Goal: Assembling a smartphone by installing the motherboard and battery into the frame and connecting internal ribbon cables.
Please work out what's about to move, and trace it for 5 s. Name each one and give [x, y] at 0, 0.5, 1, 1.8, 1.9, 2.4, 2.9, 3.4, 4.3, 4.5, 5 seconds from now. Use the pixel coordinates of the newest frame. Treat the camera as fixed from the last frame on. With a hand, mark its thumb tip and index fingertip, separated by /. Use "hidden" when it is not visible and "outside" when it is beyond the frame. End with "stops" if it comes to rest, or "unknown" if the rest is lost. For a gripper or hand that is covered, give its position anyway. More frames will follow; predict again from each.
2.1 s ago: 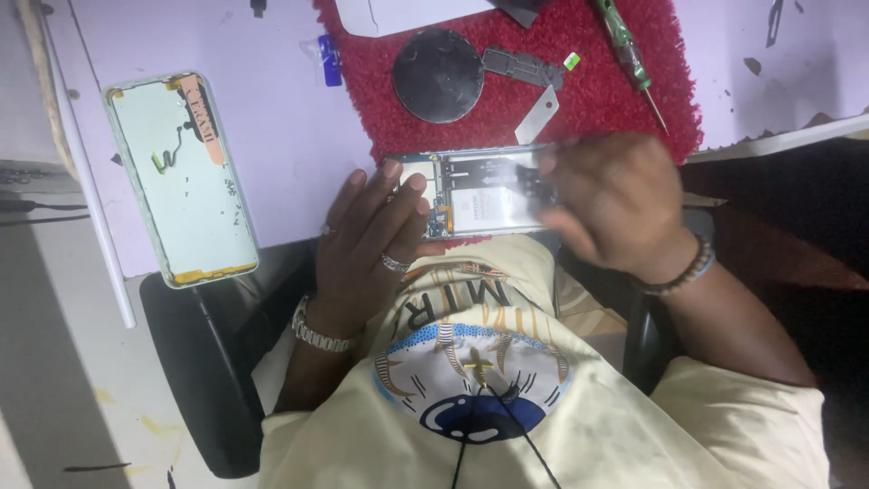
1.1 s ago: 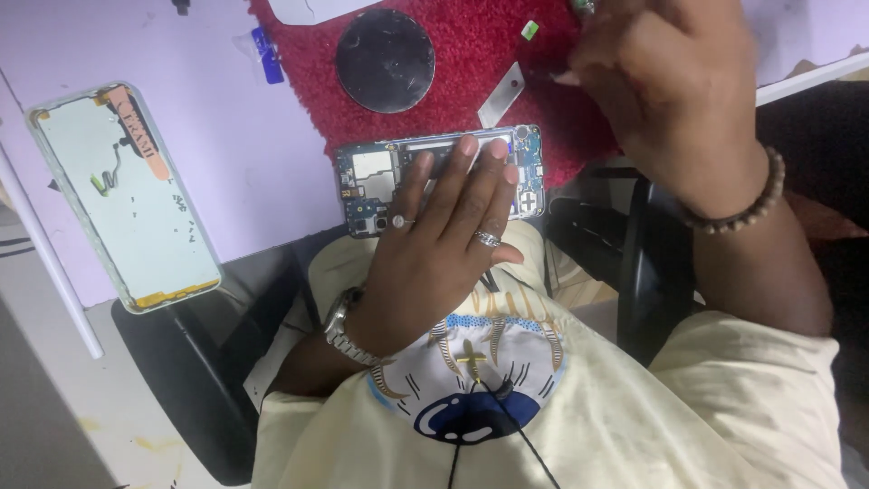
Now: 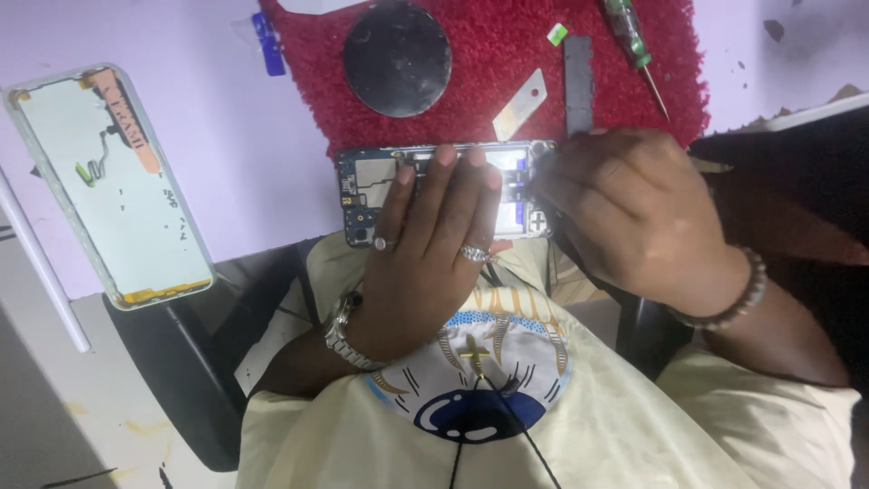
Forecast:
left hand: [522, 232]/[499, 176] [474, 234]/[452, 187] [468, 233]/[454, 187] [480, 248]/[453, 189] [491, 247]/[453, 188] [563, 289]/[504, 154] [561, 273]/[514, 149] stops
right hand: [551, 191]/[537, 177] [431, 134]/[427, 127] [471, 144]/[463, 142] [523, 150]/[521, 140] [530, 137]/[527, 132] [544, 143]/[550, 142] [550, 156]/[542, 152] [543, 159]/[538, 156] [539, 162]/[541, 160] [534, 161]/[539, 158] [534, 157]/[539, 159]

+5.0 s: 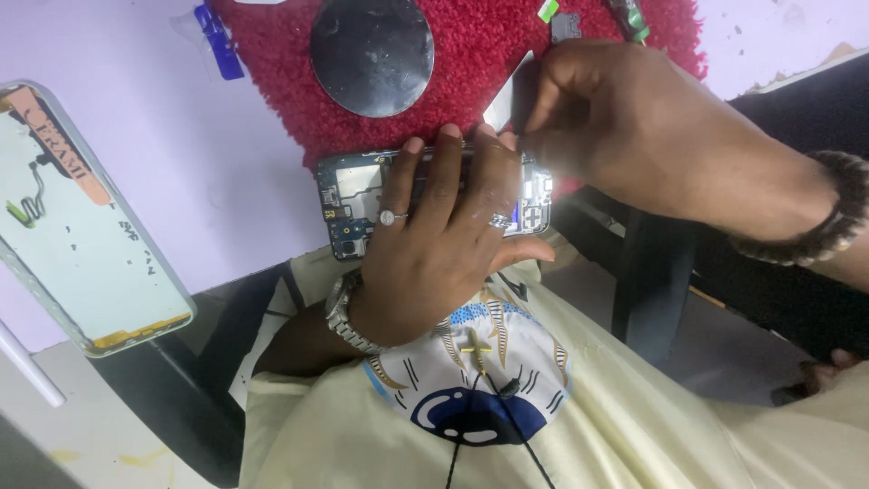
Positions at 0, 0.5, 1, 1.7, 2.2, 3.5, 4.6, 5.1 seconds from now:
dark gray plastic speaker cover: [565, 29] [565, 29] [565, 29] [565, 29] [565, 29] [641, 84] [560, 192] [561, 185]
left hand: [561, 255]/[508, 136] [558, 256]/[507, 138] [557, 260]/[508, 140] [500, 184]/[510, 135] [493, 188]/[511, 140] [485, 196]/[512, 144] [493, 189]/[514, 144] [497, 188]/[515, 144]
right hand: [528, 146]/[535, 149] [532, 150]/[535, 145] [574, 127]/[564, 125] [558, 200]/[538, 181] [578, 147]/[607, 28] [694, 58]/[621, 52] [542, 244]/[541, 216] [541, 219]/[534, 209]

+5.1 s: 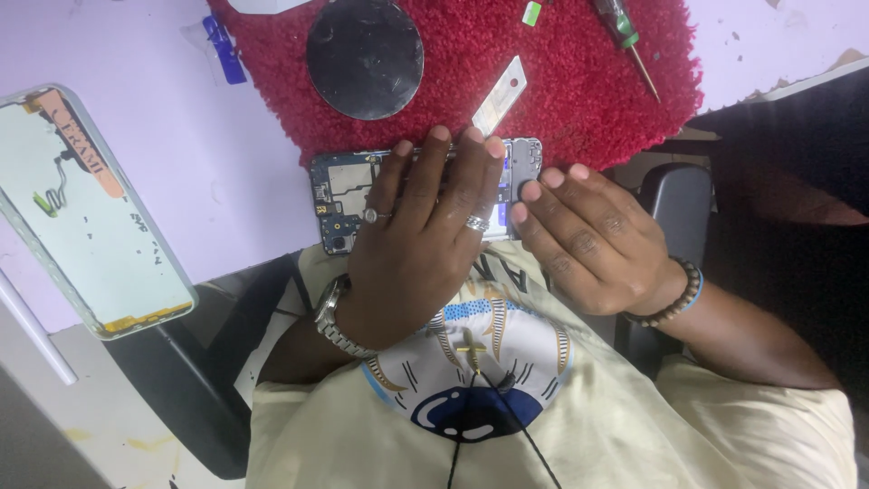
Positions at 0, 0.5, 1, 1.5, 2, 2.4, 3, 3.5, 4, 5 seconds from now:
opened smartphone with exposed battery and boards: [426, 194] [425, 195] [425, 192] [425, 191] [426, 193] [426, 193] [427, 194] [425, 198] [432, 207] [535, 98]
dark gray plastic speaker cover: [525, 182] [523, 179] [524, 180] [524, 182] [526, 182] [525, 185] [527, 187] [526, 193] [531, 220] [551, 238]
left hand: [479, 188]/[498, 145] [485, 179]/[498, 144] [482, 185]/[500, 145] [475, 185]/[500, 145] [479, 184]/[500, 146] [473, 189]/[498, 145] [475, 196]/[501, 150] [482, 181]/[497, 140] [499, 177]/[496, 172] [503, 261]/[483, 246]
right hand: [525, 219]/[517, 209] [526, 213]/[515, 211] [526, 208]/[518, 213] [532, 221]/[531, 226] [527, 226]/[527, 221] [530, 230]/[532, 231] [529, 233]/[520, 233] [533, 235]/[530, 233] [548, 214]/[566, 135] [576, 226]/[614, 164]

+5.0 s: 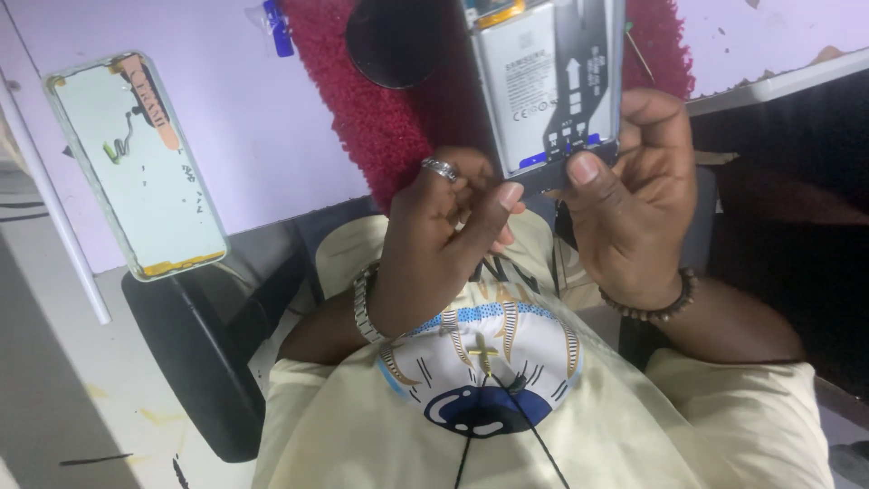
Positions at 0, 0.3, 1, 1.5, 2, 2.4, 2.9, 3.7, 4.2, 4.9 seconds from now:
opened smartphone with exposed battery and boards: [543, 43] [551, 53] [547, 41] [539, 32] [542, 33] [497, 96] [489, 122] [485, 142] [474, 142] [421, 130]
dark gray plastic speaker cover: [558, 175] [555, 181] [544, 173] [544, 171] [554, 168] [560, 208] [529, 248] [518, 262] [512, 268] [506, 256]
left hand: [513, 196]/[496, 189] [509, 192]/[497, 204] [506, 184]/[491, 197] [500, 176]/[482, 186] [519, 198]/[483, 153] [527, 242]/[535, 226] [481, 243]/[482, 258] [477, 254]/[470, 267] [477, 273]/[471, 280] [457, 289]/[464, 287]
right hand: [581, 161]/[614, 110] [578, 169]/[620, 126] [557, 171]/[582, 118] [566, 175]/[559, 132] [583, 168]/[560, 117] [582, 216]/[545, 150] [580, 227]/[609, 223] [567, 244]/[592, 242] [557, 234]/[565, 241] [558, 196]/[539, 169]

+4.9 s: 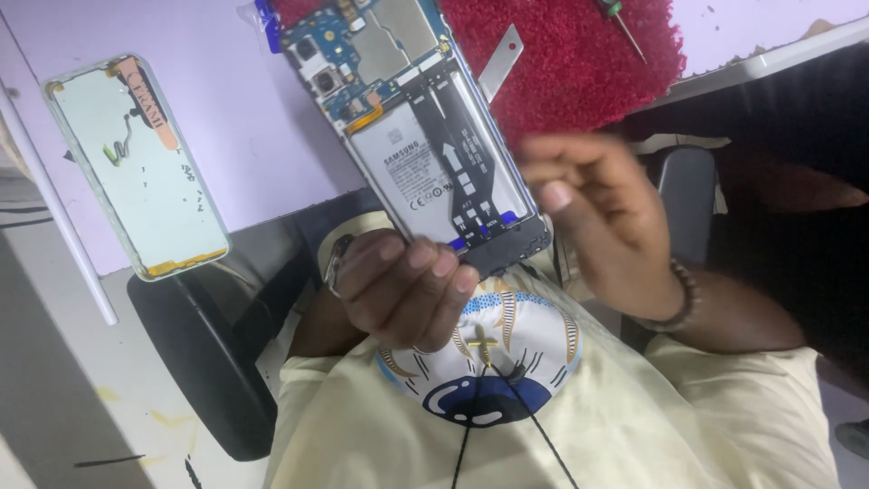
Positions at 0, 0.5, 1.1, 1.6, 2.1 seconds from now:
opened smartphone with exposed battery and boards: [415, 126] [414, 142] [425, 135] [432, 125] [433, 118]
dark gray plastic speaker cover: [504, 247] [513, 251] [514, 248] [521, 233] [502, 235]
left hand: [457, 282]/[464, 279] [471, 306]/[483, 277] [476, 294]/[487, 276] [487, 275]/[495, 258] [369, 211]/[392, 189]
right hand: [554, 187]/[534, 160] [555, 232]/[540, 254] [553, 223]/[542, 245] [563, 203]/[550, 221] [558, 195]/[535, 206]

